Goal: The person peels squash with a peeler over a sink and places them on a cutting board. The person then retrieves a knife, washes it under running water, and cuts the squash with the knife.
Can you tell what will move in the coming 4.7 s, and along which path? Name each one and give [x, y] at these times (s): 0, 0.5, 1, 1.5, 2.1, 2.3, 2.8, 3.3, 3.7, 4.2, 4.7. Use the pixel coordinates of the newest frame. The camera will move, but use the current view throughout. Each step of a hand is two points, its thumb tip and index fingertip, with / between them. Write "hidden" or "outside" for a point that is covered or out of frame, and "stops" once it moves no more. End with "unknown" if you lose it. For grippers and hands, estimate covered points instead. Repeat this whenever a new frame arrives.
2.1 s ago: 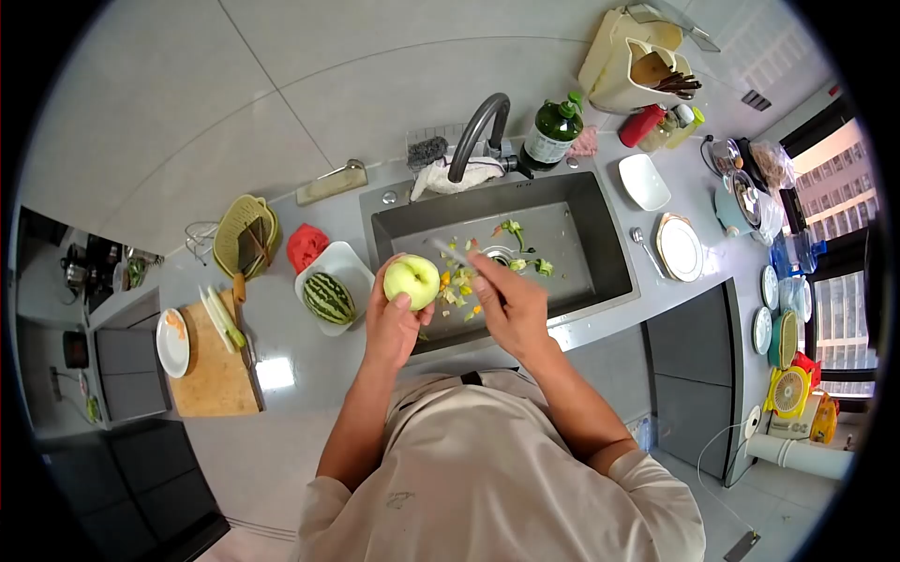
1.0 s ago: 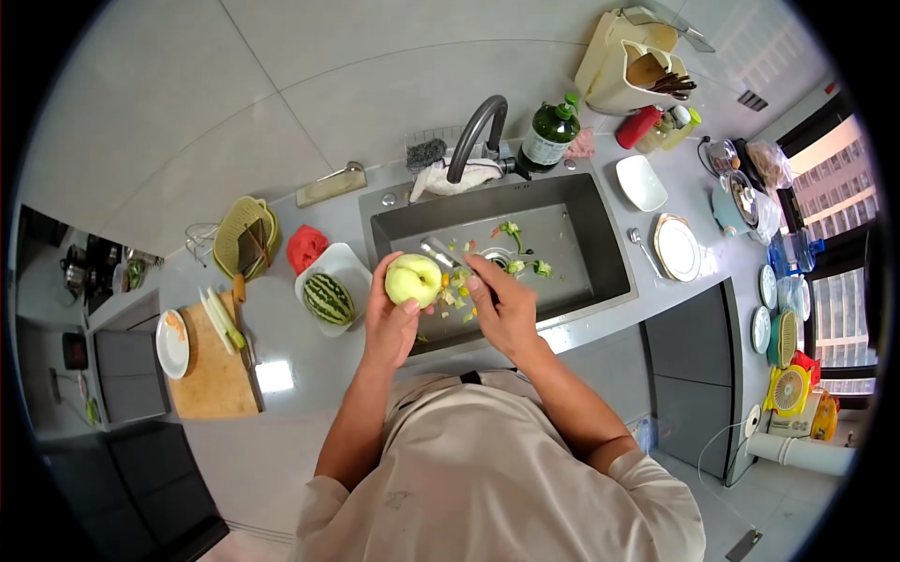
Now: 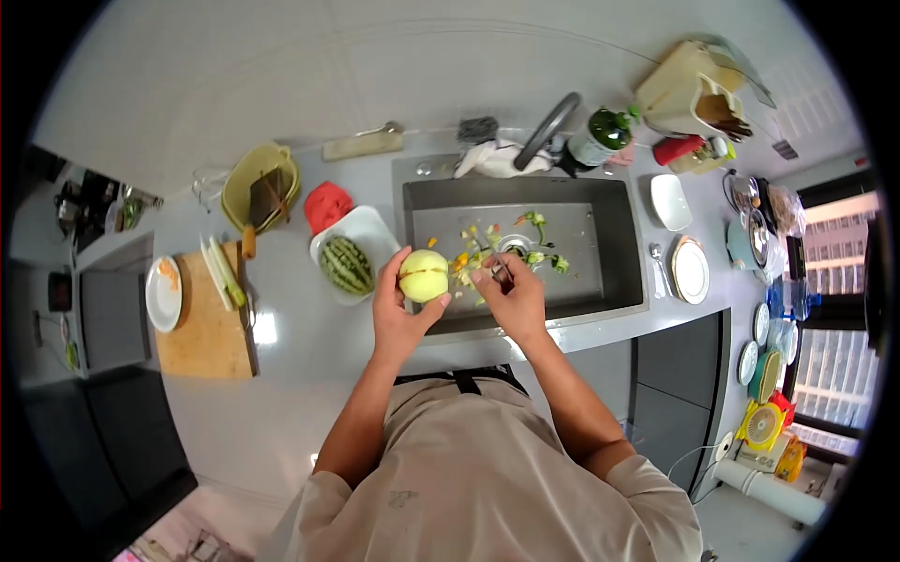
pale green peeled fruit: [423, 275] [246, 339] [193, 342] [195, 304] stops
metal peeler: [495, 266] [247, 308] [188, 327] [194, 293] [226, 297] [299, 294] [363, 249] [382, 276] [451, 297] [537, 269] [515, 291]
green striped squash: [346, 266] [346, 266] [346, 266] [346, 266] [346, 266] [346, 266] [348, 264] [350, 273] [410, 291] [479, 306] [454, 294]
left hand: [444, 296]/[410, 249] [262, 353]/[224, 333] [200, 353]/[175, 341] [198, 317]/[180, 298] [224, 316]/[207, 293] [297, 308]/[289, 280] [343, 260]/[332, 254] [358, 286]/[337, 247] [429, 324]/[395, 257] [500, 338]/[469, 271] [421, 260]/[470, 260]
right hand: [475, 279]/[484, 270] [253, 330]/[254, 318] [193, 344]/[200, 337] [195, 310]/[200, 304] [223, 309]/[233, 311] [289, 302]/[299, 303] [364, 258]/[375, 261] [387, 295]/[387, 297] [462, 320]/[466, 294] [552, 292]/[552, 270] [528, 315]/[531, 292]

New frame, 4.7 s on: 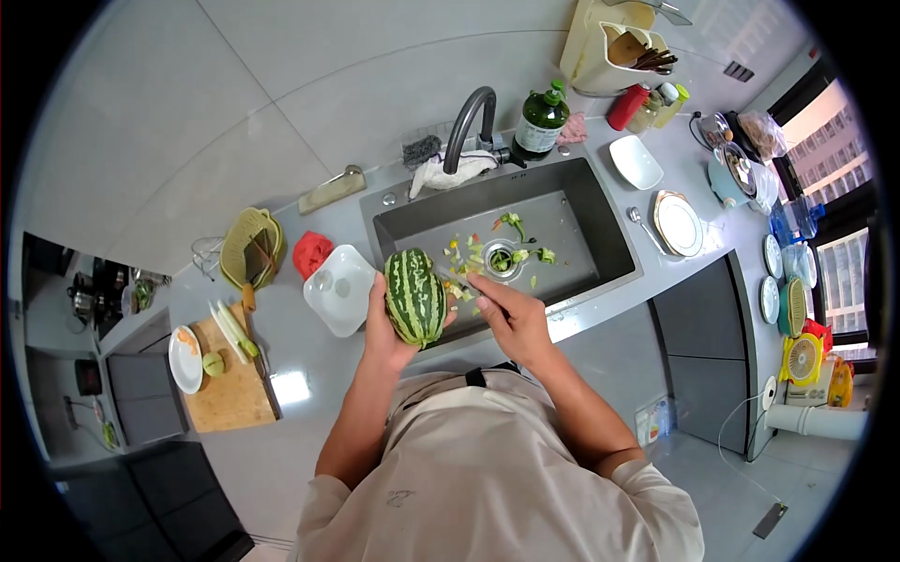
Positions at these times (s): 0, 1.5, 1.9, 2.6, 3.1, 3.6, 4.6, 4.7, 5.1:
metal peeler: [458, 280] [433, 318] [440, 300] [478, 252] [433, 281] [458, 261] [473, 250] [467, 260] [448, 269]
left hand: [373, 273]/[421, 265] [378, 277]/[422, 272] [383, 280]/[427, 278] [378, 284]/[419, 270] [412, 315]/[386, 260] [420, 333]/[386, 269] [365, 300]/[399, 273] [362, 294]/[401, 268] [426, 331]/[402, 267]
right hand: [478, 299]/[473, 276] [454, 328]/[452, 309] [458, 315]/[457, 297] [491, 270]/[494, 265] [457, 302]/[449, 277] [480, 279]/[473, 255] [484, 266]/[487, 256] [484, 268]/[490, 261] [467, 283]/[464, 262]

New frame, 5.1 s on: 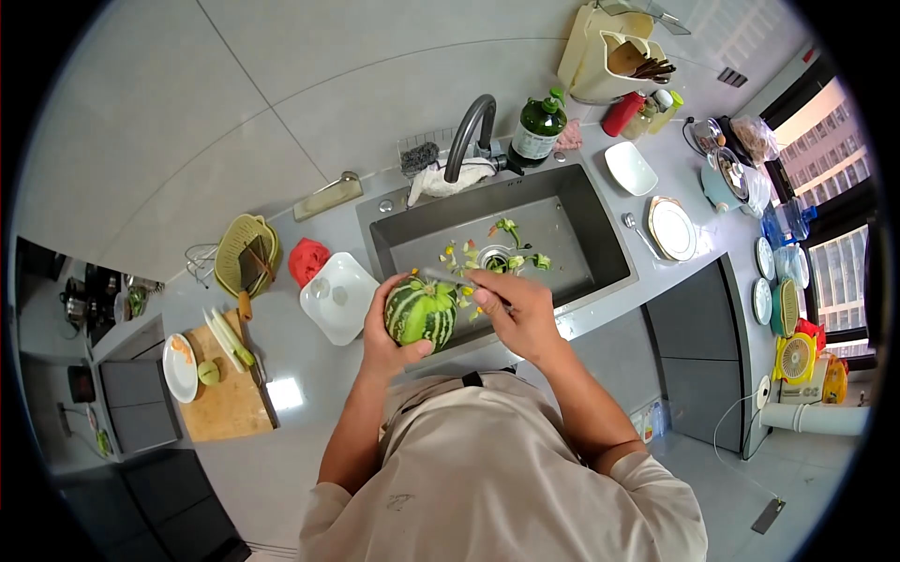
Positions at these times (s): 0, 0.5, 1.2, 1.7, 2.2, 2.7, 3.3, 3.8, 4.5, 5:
metal peeler: [454, 280] [456, 273] [472, 268] [464, 278] [441, 284] [484, 241] [462, 264] [443, 285] [450, 287] [463, 259]
left hand: [433, 342]/[405, 277] [435, 351]/[397, 281] [375, 295]/[406, 274] [374, 303]/[418, 275] [440, 326]/[407, 273] [444, 328]/[409, 273] [390, 313]/[409, 276] [417, 320]/[398, 271] [436, 338]/[404, 274] [430, 339]/[402, 276]
right hand: [474, 294]/[471, 273] [475, 288]/[474, 271] [483, 283]/[484, 272] [475, 289]/[476, 281] [463, 303]/[459, 282] [483, 278]/[501, 247] [477, 279]/[479, 258] [469, 292]/[461, 269] [480, 293]/[472, 271] [484, 273]/[482, 251]

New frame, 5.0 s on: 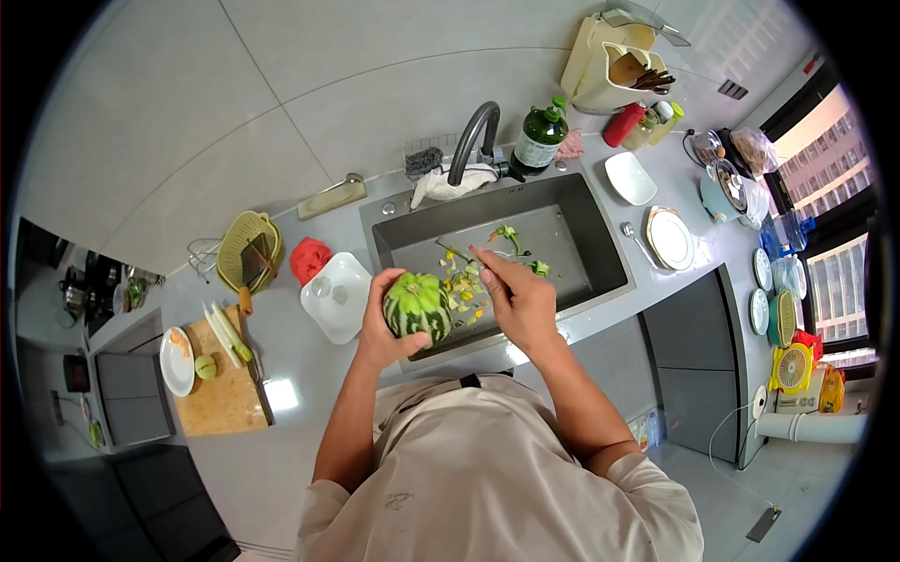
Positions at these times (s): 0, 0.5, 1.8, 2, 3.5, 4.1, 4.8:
metal peeler: [464, 257] [456, 267] [473, 253] [469, 267] [464, 274] [439, 293] [470, 258]
left hand: [429, 335]/[404, 273] [374, 290]/[412, 272] [420, 326]/[390, 267] [421, 323]/[394, 267] [373, 278]/[416, 270] [383, 278]/[429, 276] [388, 285]/[432, 278]
right hand: [484, 272]/[483, 251] [467, 285]/[471, 268] [482, 276]/[484, 258] [478, 282]/[480, 267] [478, 293]/[478, 273] [464, 307]/[455, 287] [490, 270]/[489, 254]

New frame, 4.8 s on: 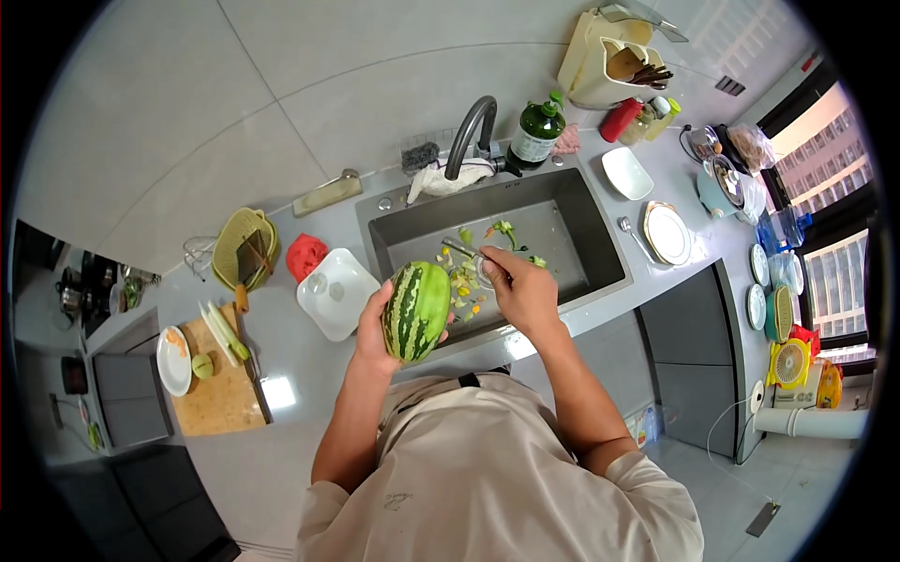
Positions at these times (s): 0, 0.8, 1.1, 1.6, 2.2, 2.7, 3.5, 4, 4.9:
metal peeler: [468, 253] [440, 279] [462, 258] [437, 282] [436, 284] [456, 269] [468, 250] [447, 281] [436, 287]
right hand: [488, 265]/[487, 249] [461, 295]/[456, 275] [479, 270]/[478, 255] [462, 296]/[456, 275] [459, 299]/[454, 280] [472, 276]/[469, 258] [483, 269]/[485, 251] [471, 291]/[469, 274] [460, 301]/[455, 282]

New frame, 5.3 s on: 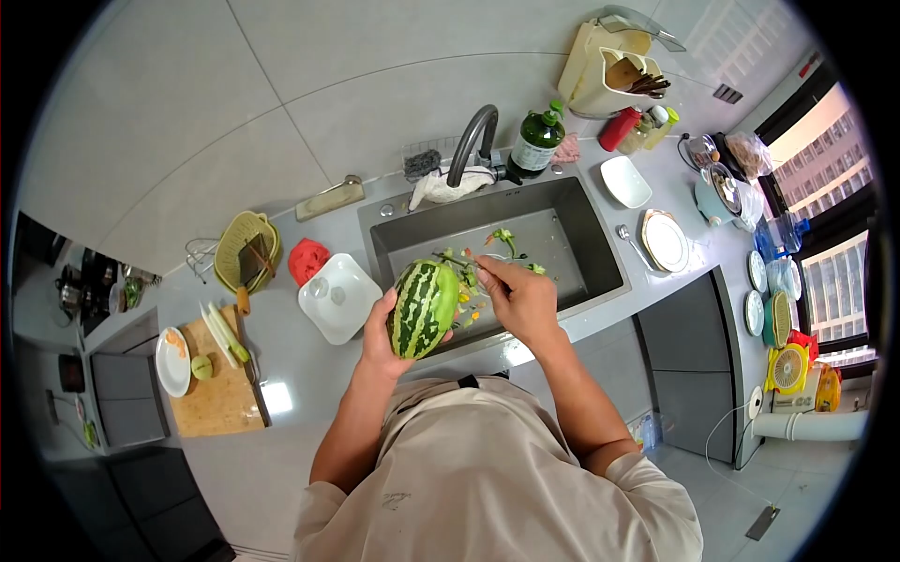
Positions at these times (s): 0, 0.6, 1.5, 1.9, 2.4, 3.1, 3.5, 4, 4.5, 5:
metal peeler: [463, 263] [463, 265] [456, 264] [455, 275] [439, 280] [466, 253] [438, 288] [435, 282] [466, 250] [455, 265]
left hand: [388, 286]/[431, 277] [382, 281]/[420, 271] [392, 282]/[422, 274] [382, 281]/[419, 270] [380, 281]/[417, 271] [378, 283]/[415, 270] [373, 276]/[416, 264] [378, 277]/[418, 270] [375, 278]/[415, 264] [375, 277]/[414, 264]
right hand: [482, 276]/[480, 259] [484, 279]/[485, 267] [473, 273]/[475, 263] [473, 289]/[476, 282] [458, 296]/[463, 285] [478, 267]/[486, 263] [461, 298]/[465, 293] [454, 295]/[460, 290] [480, 266]/[487, 259] [472, 281]/[476, 269]

